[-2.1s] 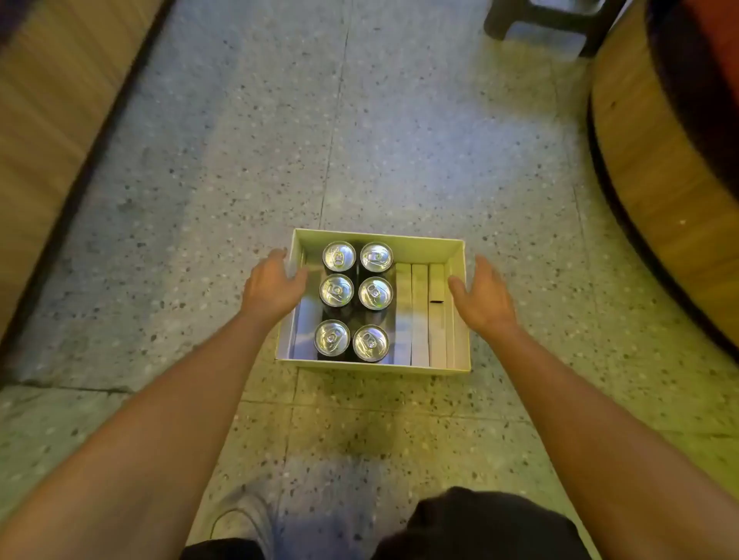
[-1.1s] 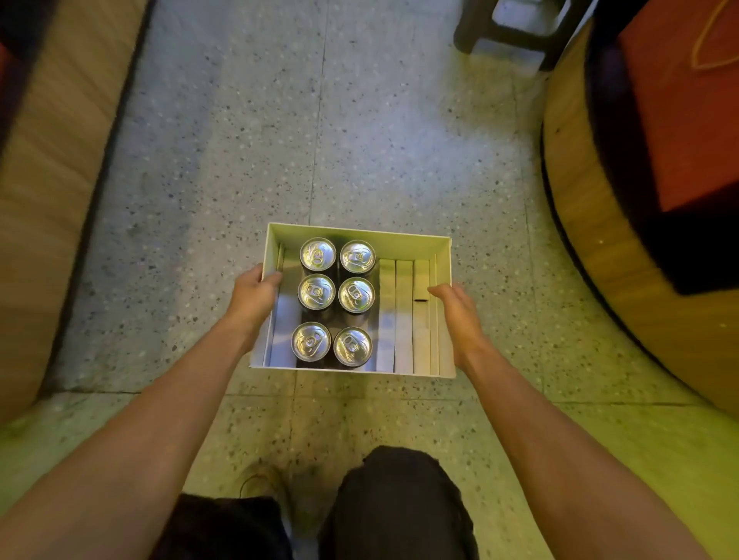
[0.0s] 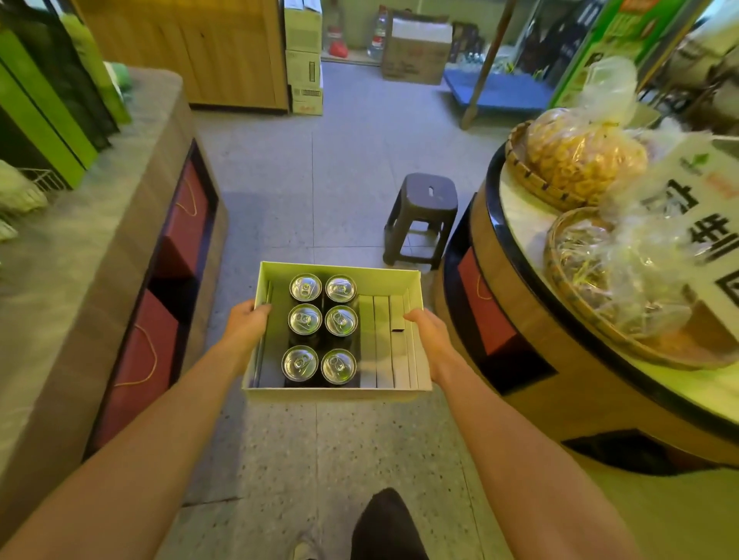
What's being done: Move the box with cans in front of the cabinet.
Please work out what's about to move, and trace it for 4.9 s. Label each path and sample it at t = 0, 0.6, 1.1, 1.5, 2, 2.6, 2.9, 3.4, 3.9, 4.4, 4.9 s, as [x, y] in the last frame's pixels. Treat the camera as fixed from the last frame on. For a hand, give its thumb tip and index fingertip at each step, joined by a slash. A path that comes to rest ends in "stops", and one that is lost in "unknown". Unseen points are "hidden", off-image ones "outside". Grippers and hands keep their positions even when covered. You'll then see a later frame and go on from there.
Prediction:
white cardboard box: [339, 329] [335, 231] [316, 141] [290, 85] [267, 40] [223, 8] outside outside outside outside outside
black Pepsi can: [306, 322] [308, 228] [294, 139] [270, 83] [250, 41] [207, 12] outside outside outside outside outside
black Pepsi can: [341, 323] [336, 226] [316, 135] [290, 80] [266, 35] [221, 4] outside outside outside outside outside
black Pepsi can: [306, 291] [305, 206] [290, 123] [267, 70] [244, 31] [199, 3] outside outside outside outside outside
black Pepsi can: [341, 292] [331, 204] [311, 120] [286, 68] [260, 27] outside outside outside outside outside outside
black Pepsi can: [300, 365] [309, 256] [297, 157] [271, 96] [255, 52] [215, 21] [185, 5] outside outside outside outside
black Pepsi can: [338, 367] [338, 253] [320, 153] [291, 94] [272, 46] [229, 14] outside outside outside outside outside
left hand: [268, 304]/[275, 303] [277, 220]/[284, 219] [269, 133]/[275, 133] [248, 80]/[253, 80] [229, 34]/[233, 35] [188, 8]/[192, 8] outside outside outside outside outside
right hand: [404, 319]/[396, 315] [385, 218]/[378, 219] [356, 131]/[355, 132] [327, 78]/[324, 77] [296, 34]/[293, 36] [245, 0]/outside outside outside outside outside outside

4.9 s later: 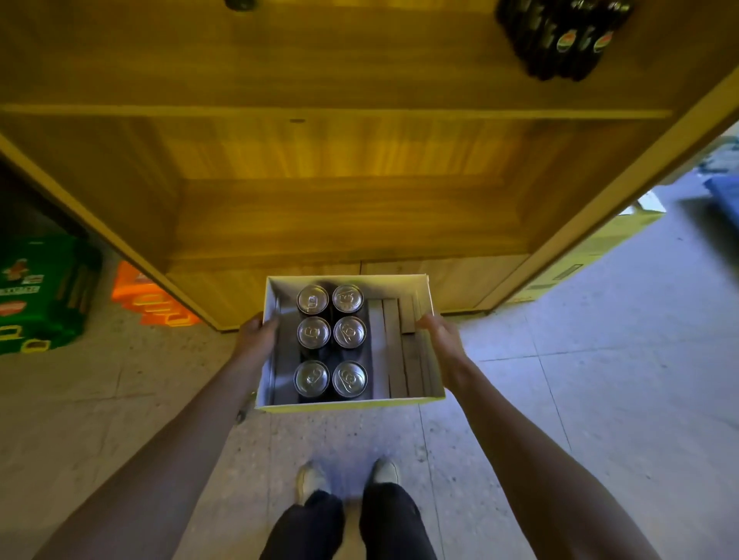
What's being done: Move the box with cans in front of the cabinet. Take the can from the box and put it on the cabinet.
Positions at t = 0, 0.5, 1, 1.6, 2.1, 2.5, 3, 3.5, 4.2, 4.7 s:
white cardboard box: [349, 342] [355, 364] [344, 366] [343, 359] stops
black Pepsi can: [314, 335] [334, 364] [328, 368] [326, 361] [326, 360] [327, 362] [327, 362] [326, 361] [316, 306] [241, 74]
black Pepsi can: [350, 335] [354, 364] [344, 368] [342, 359] [342, 359] [342, 360] [342, 359] [343, 358] [344, 309] [316, 107]
black Pepsi can: [314, 301] [333, 344] [327, 353] [326, 346] stops
black Pepsi can: [348, 301] [354, 342] [343, 351] [341, 343] stops
black Pepsi can: [312, 380] [333, 389] [328, 388] [327, 379] [327, 379] [328, 379] [328, 379] [328, 379] [328, 379] hidden
left hand: [279, 312]/[280, 317] [313, 350]/[311, 350] [312, 359]/[311, 357] [310, 352]/[311, 350] [312, 352]/[314, 352] [320, 351]/[314, 343] [335, 366]/[327, 356] [333, 364]/[327, 354] [325, 309]/[315, 282] [269, 76]/[244, 7]
right hand: [419, 322]/[413, 329] [394, 358]/[392, 356] [374, 361]/[372, 360] [370, 352]/[367, 351] [369, 351]/[369, 348] [357, 351]/[367, 337] [336, 365]/[343, 354] [338, 363]/[343, 354] [340, 308]/[349, 286] [304, 76]/[327, 40]

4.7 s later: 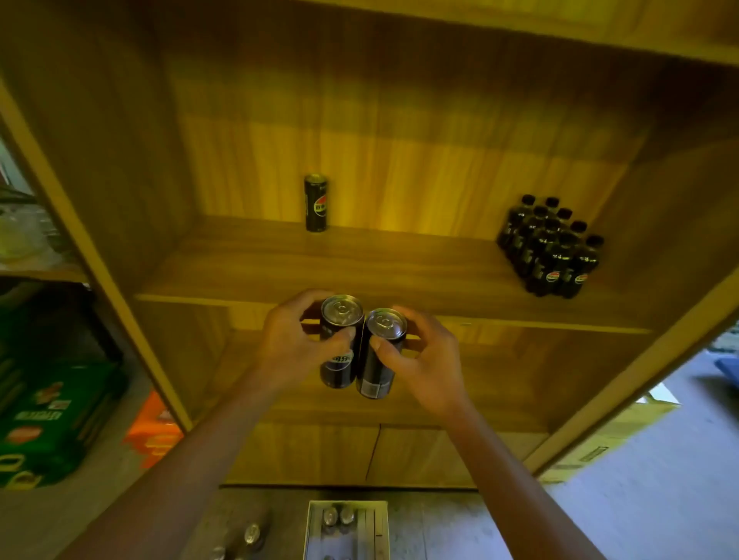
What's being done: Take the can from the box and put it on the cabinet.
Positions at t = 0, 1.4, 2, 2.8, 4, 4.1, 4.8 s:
black Pepsi can: [339, 341] [309, 252] [313, 242] [314, 212] stops
black Pepsi can: [380, 352] [342, 257] [340, 247] [340, 211] stops
left hand: [353, 334]/[346, 301] [316, 243]/[307, 221] [320, 247]/[313, 226] [320, 216]/[313, 198] [314, 243]/[303, 225] [318, 257]/[311, 233] [343, 371]/[332, 341]
right hand: [376, 337]/[390, 308] [333, 247]/[347, 230] [330, 256]/[342, 237] [331, 218]/[342, 204] [338, 238]/[350, 220] [341, 247]/[352, 227] [360, 359]/[369, 329]

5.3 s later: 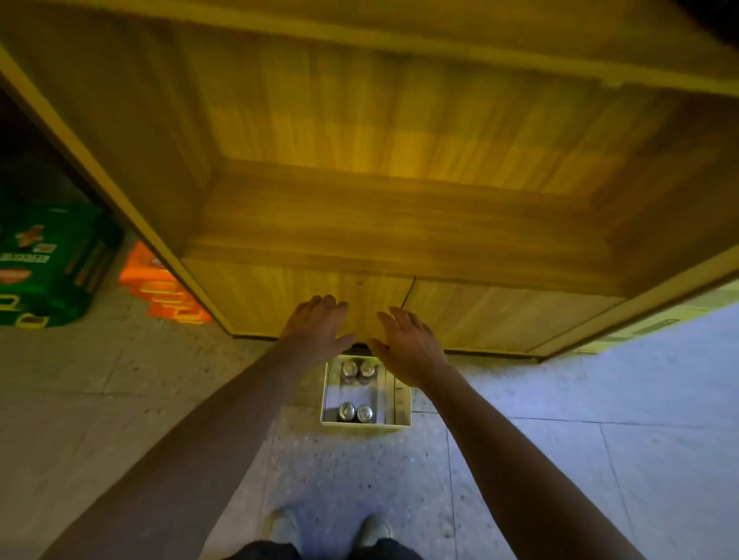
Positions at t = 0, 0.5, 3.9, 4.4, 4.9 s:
black Pepsi can: [350, 372] [350, 372] hidden outside outside
black Pepsi can: [367, 372] [367, 372] outside outside outside
left hand: [356, 334]/[344, 306] [351, 390]/[346, 374] unknown
right hand: [370, 338]/[381, 310] [363, 388]/[372, 371] outside outside outside

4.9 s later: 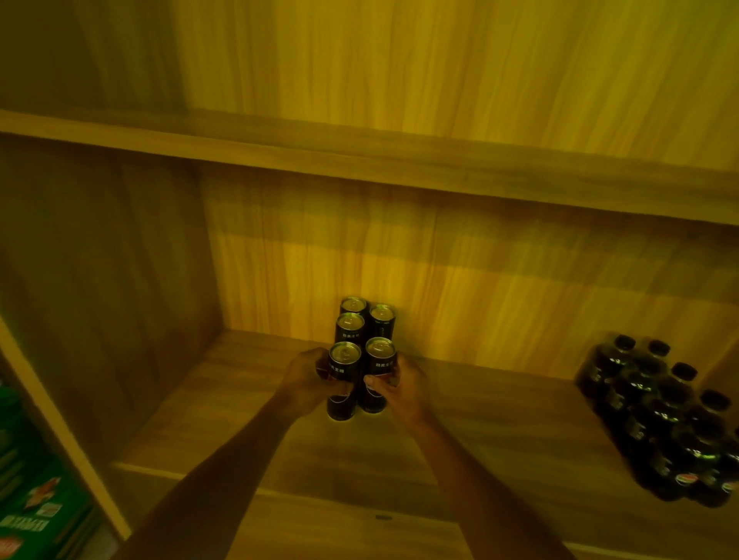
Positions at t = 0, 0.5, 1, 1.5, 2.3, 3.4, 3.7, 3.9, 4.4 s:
black Pepsi can: [343, 380] [345, 365] [345, 366] [346, 357] stops
black Pepsi can: [376, 375] [377, 356] [377, 354] [378, 349] stops
left hand: [347, 390]/[340, 361] [351, 374]/[340, 353] [351, 372]/[334, 345] [341, 418]/[331, 389] [331, 550]/[317, 508] outside outside outside outside
right hand: [366, 380]/[377, 357] [367, 360]/[380, 337] [367, 357]/[381, 337] [385, 416]/[398, 391] [364, 545]/[377, 494] outside outside outside outside

